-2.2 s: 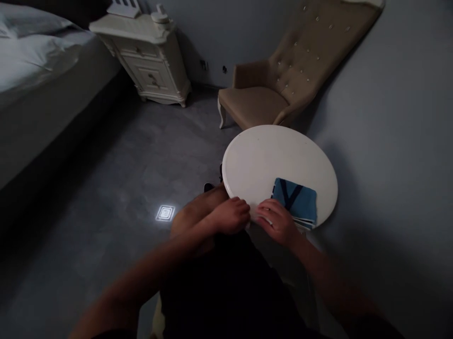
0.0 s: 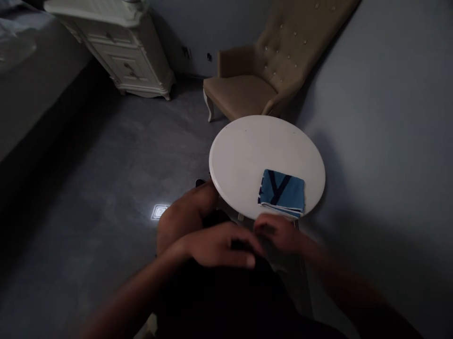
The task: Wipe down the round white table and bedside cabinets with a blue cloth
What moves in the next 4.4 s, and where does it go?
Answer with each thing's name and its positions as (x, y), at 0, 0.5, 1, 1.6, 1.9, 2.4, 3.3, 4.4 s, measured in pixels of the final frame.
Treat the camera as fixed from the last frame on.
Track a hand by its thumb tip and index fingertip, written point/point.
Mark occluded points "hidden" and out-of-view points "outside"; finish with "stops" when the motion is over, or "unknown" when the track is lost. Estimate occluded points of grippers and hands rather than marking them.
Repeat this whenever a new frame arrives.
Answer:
blue folded cloth: (282, 193) (278, 209) (280, 158) (283, 134) (281, 163) (272, 200) (276, 130) (270, 136)
left hand: (258, 267)/(264, 261) (198, 144)/(197, 147) (202, 141)/(200, 145) (202, 141)/(203, 145) (203, 146)/(204, 148) (208, 157)/(208, 158) (209, 154)/(214, 161) (210, 153)/(214, 161)
right hand: (254, 230)/(254, 231) (258, 209)/(262, 192) (266, 155)/(271, 144) (271, 129)/(277, 122) (268, 160)/(272, 149) (255, 200)/(255, 181) (262, 124)/(270, 118) (257, 133)/(261, 124)

